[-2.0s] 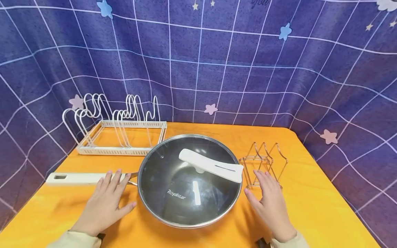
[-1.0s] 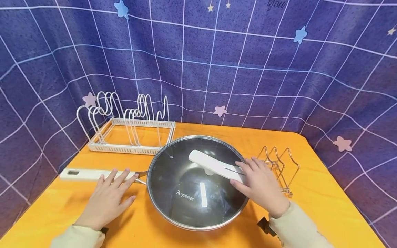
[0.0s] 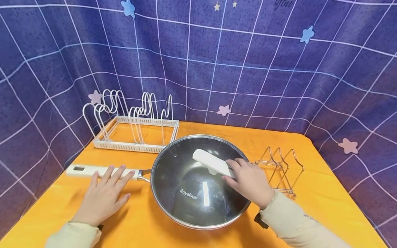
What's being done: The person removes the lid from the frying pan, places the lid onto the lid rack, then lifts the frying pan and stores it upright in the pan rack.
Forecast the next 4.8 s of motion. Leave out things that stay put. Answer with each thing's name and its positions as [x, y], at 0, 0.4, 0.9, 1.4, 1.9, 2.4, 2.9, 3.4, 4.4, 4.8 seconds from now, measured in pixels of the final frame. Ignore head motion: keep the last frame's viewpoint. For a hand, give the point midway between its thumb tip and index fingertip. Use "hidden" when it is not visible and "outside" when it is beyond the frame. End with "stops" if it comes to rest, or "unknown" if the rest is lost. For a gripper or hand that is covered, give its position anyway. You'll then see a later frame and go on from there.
left hand: [128, 183] [124, 177] [125, 174] [126, 174] [125, 176] stops

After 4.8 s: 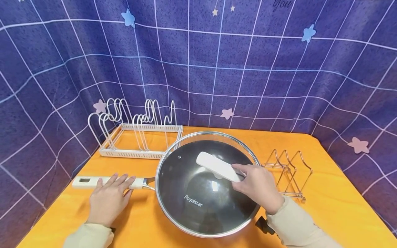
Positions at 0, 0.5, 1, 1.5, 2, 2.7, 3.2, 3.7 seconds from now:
glass lid with white handle: [208, 183] [210, 180] [212, 177] [217, 168] [230, 160] [245, 149] [255, 145] [264, 143]
left hand: [129, 185] [129, 185] [129, 184] [128, 184] [129, 184] [146, 181] [155, 186] [156, 187]
right hand: [229, 174] [232, 173] [234, 171] [238, 166] [249, 162] [263, 156] [269, 153] [277, 154]

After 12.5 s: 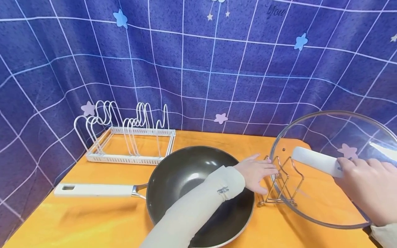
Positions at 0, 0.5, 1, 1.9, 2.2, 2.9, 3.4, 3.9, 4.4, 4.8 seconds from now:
glass lid with white handle: [337, 169] [335, 163] [323, 159] [331, 162] [334, 166] [335, 167] stops
left hand: [269, 182] [269, 181] [269, 181] [269, 180] [268, 180] [268, 181] [268, 182] [269, 181] [269, 180] [261, 179]
right hand: [337, 166] [332, 160] [318, 159] [329, 165] [332, 168] [332, 167] [330, 165] [320, 172] [296, 186] [285, 192]

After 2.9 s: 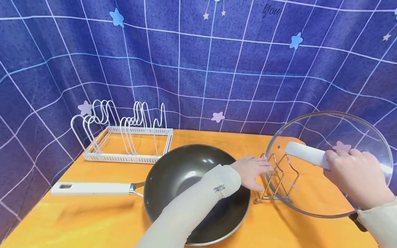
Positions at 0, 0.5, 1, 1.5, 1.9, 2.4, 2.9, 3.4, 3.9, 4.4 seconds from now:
left hand: [264, 178] [264, 179] [265, 178] [265, 177] [257, 176] [230, 168] [212, 176] [187, 175] [158, 185] [125, 185]
right hand: [326, 164] [323, 162] [313, 168] [290, 182] [280, 189] [260, 199] [250, 203] [244, 206] [241, 212] [241, 214]

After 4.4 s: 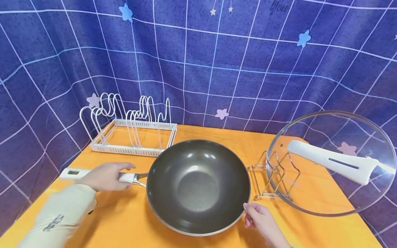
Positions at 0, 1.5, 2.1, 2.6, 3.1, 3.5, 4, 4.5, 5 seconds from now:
black frying pan with white handle: [198, 187] [202, 184] [204, 167] [205, 163] [205, 163] [205, 163] [206, 158] [209, 148] [208, 145]
left hand: [130, 176] [124, 182] [134, 172] [135, 170] [112, 174] [109, 179] [116, 176] [127, 172] [130, 174]
right hand: [240, 209] [241, 196] [243, 177] [241, 171] [239, 177] [237, 181] [238, 175] [240, 163] [239, 158]

